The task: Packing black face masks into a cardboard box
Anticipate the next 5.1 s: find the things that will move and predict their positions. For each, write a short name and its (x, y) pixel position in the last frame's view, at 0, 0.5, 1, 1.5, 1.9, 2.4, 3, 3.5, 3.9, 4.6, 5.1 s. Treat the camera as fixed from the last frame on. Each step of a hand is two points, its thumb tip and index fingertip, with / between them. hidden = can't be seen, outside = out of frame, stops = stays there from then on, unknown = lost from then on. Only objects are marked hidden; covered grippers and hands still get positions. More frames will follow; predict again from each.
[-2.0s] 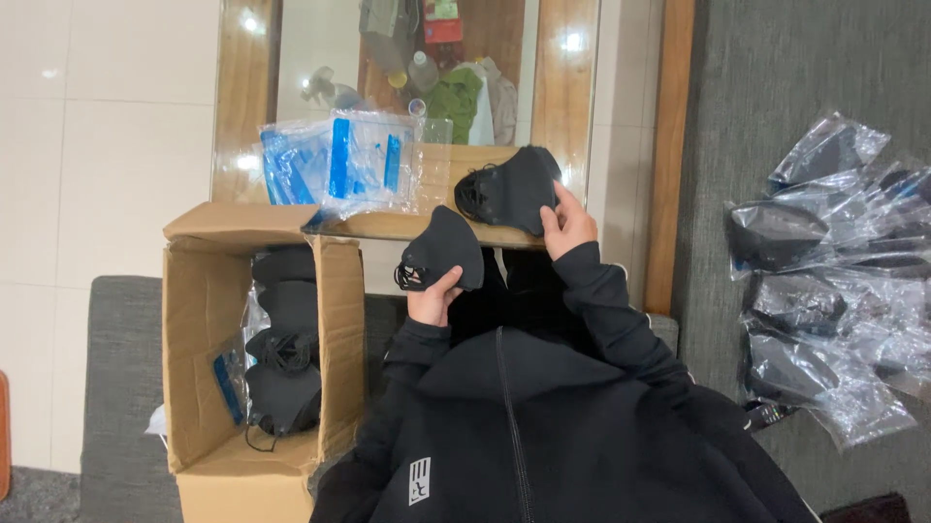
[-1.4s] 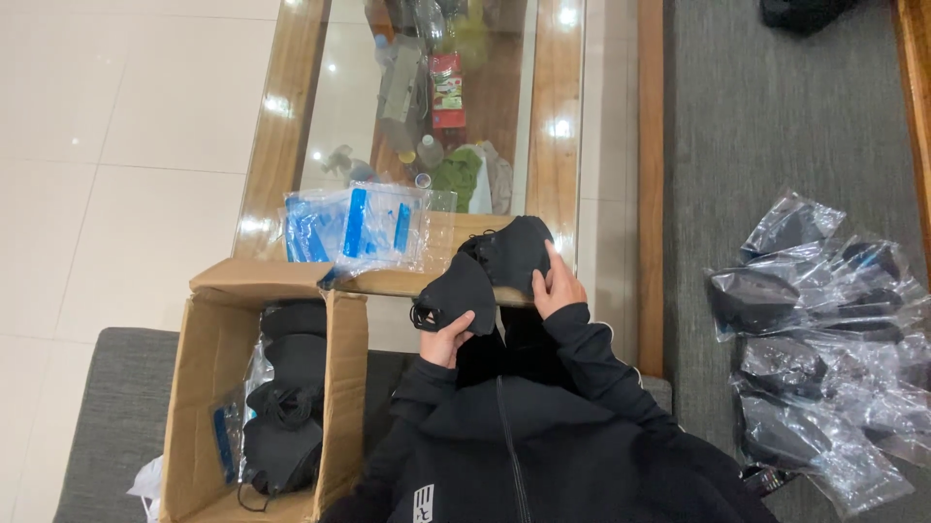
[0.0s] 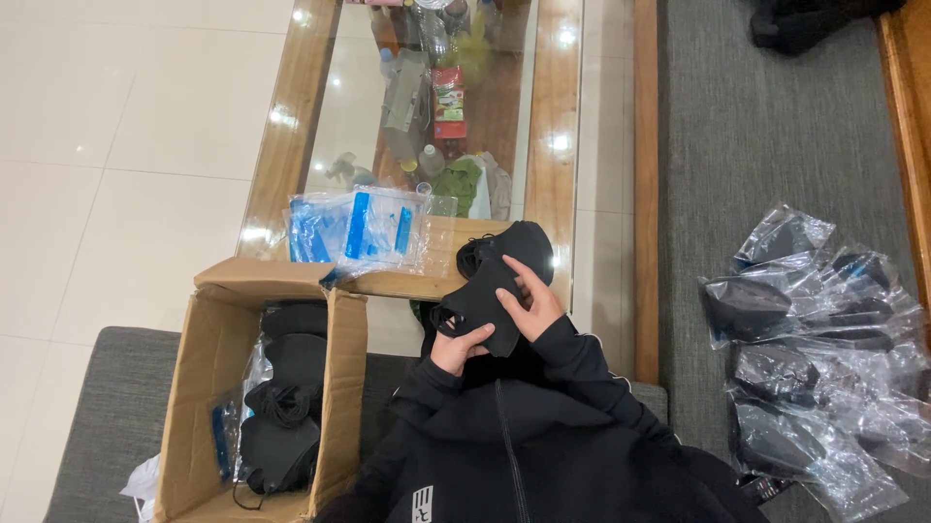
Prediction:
small bunch of black face masks: (480, 307) (479, 321) (458, 310) (453, 310) (453, 311) (452, 312) (453, 312) (436, 305) (445, 303) (464, 297) (481, 306)
black face mask: hidden hidden (464, 303) (461, 298) (459, 304) (457, 302) (460, 302) (496, 262) (509, 256) (515, 256) hidden
left hand: (496, 323)/(487, 307) (500, 333)/(493, 321) (485, 313)/(472, 303) (483, 312)/(473, 304) (484, 312)/(470, 300) (482, 312)/(468, 300) (486, 315)/(471, 301) (453, 311)/(445, 317) (466, 311)/(449, 307) (481, 310)/(466, 300) (497, 318)/(487, 306)
right hand: (504, 289)/(507, 256) (497, 290)/(499, 286) (489, 300)/(484, 290) (483, 306)/(482, 293) (488, 305)/(479, 296) (485, 308)/(480, 299) (491, 303)/(486, 297) (525, 272)/(532, 263) (537, 267)/(545, 257) (534, 268)/(534, 250) (503, 288)/(505, 258)

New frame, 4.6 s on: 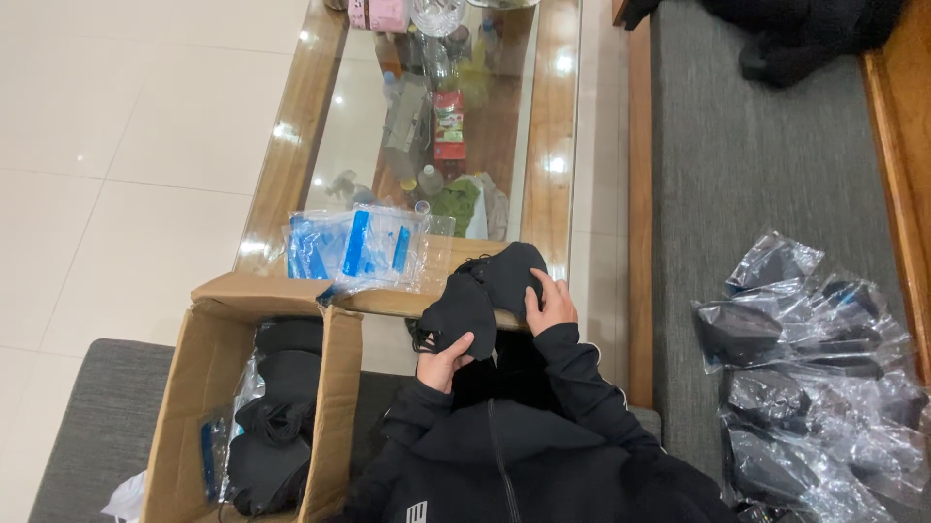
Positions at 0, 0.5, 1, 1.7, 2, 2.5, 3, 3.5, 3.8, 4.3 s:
small bunch of black face masks: (460, 315) (476, 325) (478, 338) (462, 335) (449, 330) (447, 331) (425, 319) (434, 315) (442, 312) (457, 314)
black face mask: hidden hidden hidden hidden (456, 318) (458, 320) (500, 276) (508, 272) stops
left hand: (476, 329)/(461, 318) (492, 337)/(483, 325) (497, 348)/(489, 339) (485, 335)/(476, 331) (481, 325)/(470, 323) (487, 343)/(469, 328) (444, 331)/(434, 327) (456, 328)/(436, 318) (464, 327)/(444, 317) (474, 332)/(461, 321)
right hand: (529, 288)/(530, 271) (499, 308)/(501, 278) (493, 310)/(491, 288) (484, 319)/(484, 309) (481, 325)/(478, 316) (483, 322)/(483, 312) (519, 295)/(524, 291) (528, 288)/(547, 262) (505, 297)/(504, 268) (506, 299)/(506, 270)

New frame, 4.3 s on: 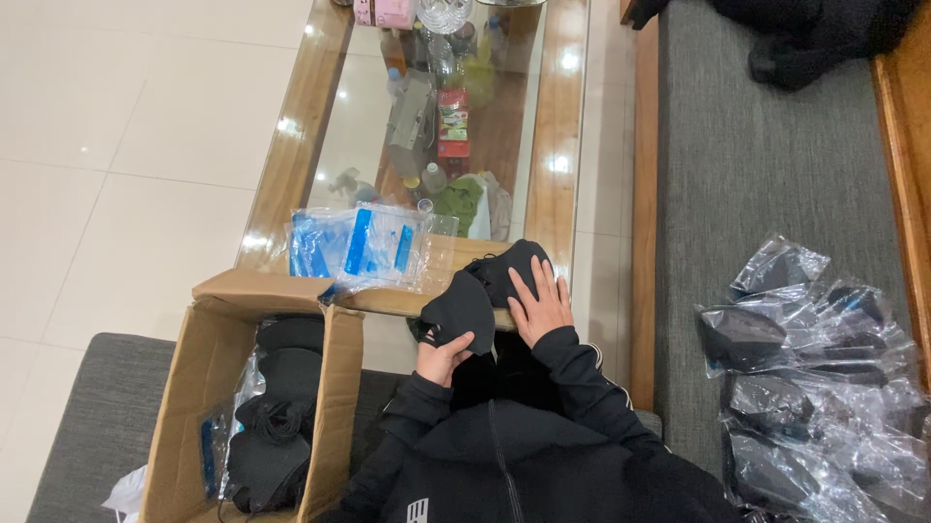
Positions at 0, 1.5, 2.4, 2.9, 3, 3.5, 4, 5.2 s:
small bunch of black face masks: (458, 312) (452, 327) (423, 314) (439, 310) (441, 310) (444, 308) (461, 312) (464, 328)
black face mask: hidden (461, 315) (509, 272) (514, 272) (513, 274) (515, 273) (515, 273) hidden
left hand: (476, 331)/(462, 319) (478, 325)/(468, 320) (443, 325)/(416, 322) (459, 324)/(440, 312) (460, 324)/(439, 311) (463, 319)/(445, 311) (478, 326)/(465, 318) (488, 332)/(475, 331)
right hand: (508, 299)/(509, 269) (483, 319)/(485, 313) (531, 293)/(534, 285) (532, 294)/(547, 271) (533, 295)/(543, 267) (530, 293)/(533, 271) (522, 290)/(527, 269) (488, 312)/(490, 305)

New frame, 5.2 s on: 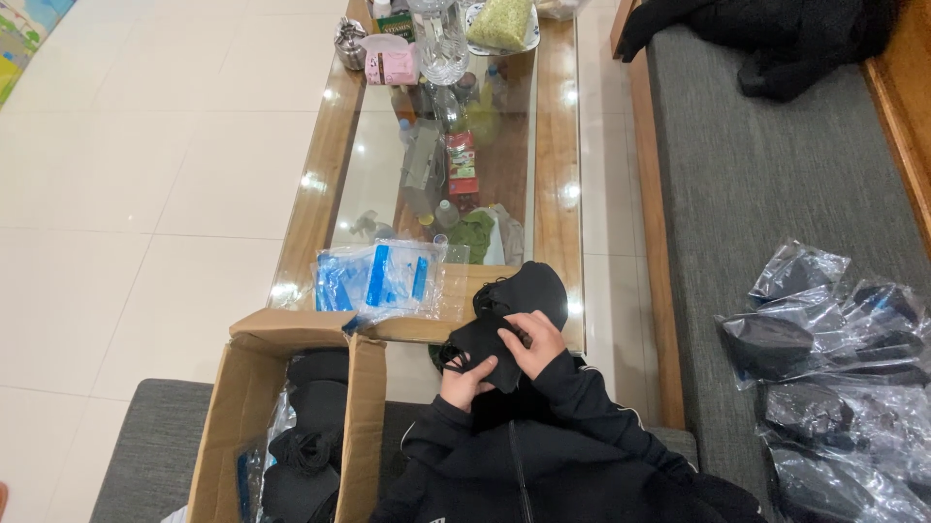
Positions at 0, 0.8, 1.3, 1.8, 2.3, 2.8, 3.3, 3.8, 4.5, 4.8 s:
small bunch of black face masks: (480, 349) (465, 344) (444, 339) (448, 344) (465, 336) (482, 334) (489, 342) (489, 351) (472, 346) (447, 339)
black face mask: hidden (474, 334) (495, 317) (523, 298) (524, 297) (531, 293) hidden hidden hidden hidden
left hand: (503, 351)/(491, 352) (501, 348)/(479, 340) (464, 348)/(436, 351) (466, 352)/(435, 356) (484, 347)/(468, 345) (502, 349)/(488, 349) (508, 353)/(496, 358) (509, 353)/(499, 359) (500, 349)/(473, 348) (467, 349)/(434, 355)
right hand: (501, 330)/(503, 324) (501, 337)/(498, 330) (519, 322)/(518, 312) (552, 315)/(554, 308) (552, 316)/(558, 293) (515, 323)/(521, 296) (511, 331)/(512, 308) (506, 328)/(507, 327) (508, 336)/(506, 331) (512, 325)/(516, 315)

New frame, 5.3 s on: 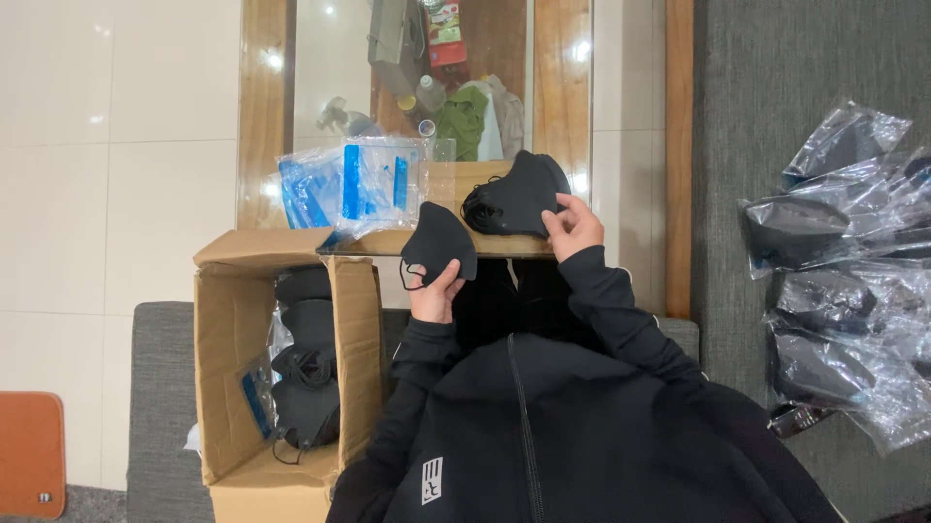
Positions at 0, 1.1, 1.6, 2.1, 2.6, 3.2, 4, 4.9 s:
small bunch of black face masks: (439, 244) (461, 242) (464, 241) (469, 243) (475, 244) (507, 201) hidden hidden
left hand: (458, 261)/(426, 267) (481, 259)/(463, 252) (481, 259)/(473, 257) (482, 260)/(475, 257) (495, 262)/(461, 257) (476, 272)/(454, 253) (467, 255)/(457, 243) (515, 226)/(507, 184)
right hand: (547, 213)/(555, 199) (547, 216)/(552, 191) (547, 216)/(551, 193) (545, 214)/(550, 191) (497, 252)/(498, 247) (528, 213)/(538, 196) (529, 216)/(568, 167) (523, 225)/(539, 195)

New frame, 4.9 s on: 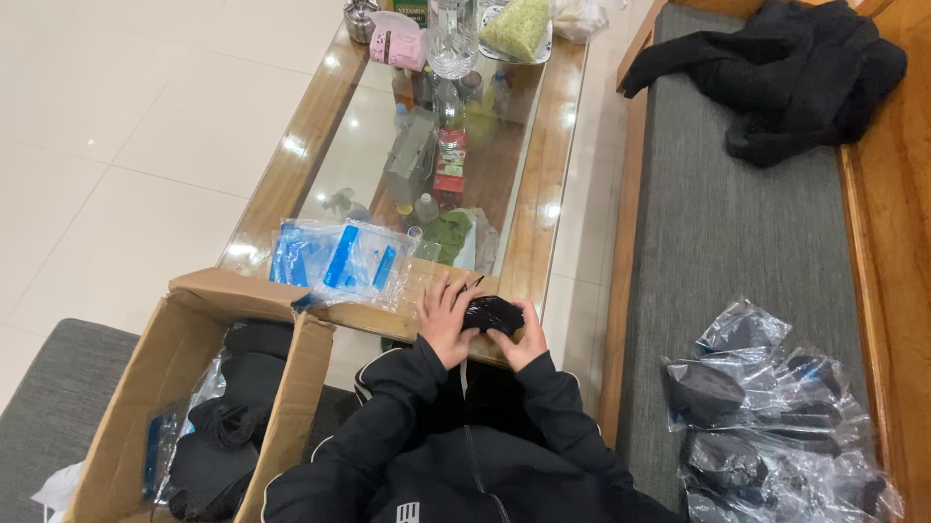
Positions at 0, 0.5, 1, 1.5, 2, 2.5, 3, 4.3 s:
thick stack of black face masks: (489, 312) (491, 318) (493, 316) (494, 316) (493, 317) (493, 317) (499, 323) (470, 326)
left hand: (479, 326)/(481, 288) (489, 336)/(495, 298) (480, 329)/(498, 299) (485, 333)/(495, 299) (480, 328)/(495, 297) (478, 333)/(494, 296) (480, 338)/(505, 302) (452, 307)/(453, 296)
right hand: (486, 328)/(505, 306) (494, 334)/(504, 300) (498, 332)/(505, 300) (497, 331)/(506, 298) (496, 333)/(504, 300) (496, 331)/(502, 303) (501, 335)/(505, 307) (469, 335)/(476, 322)

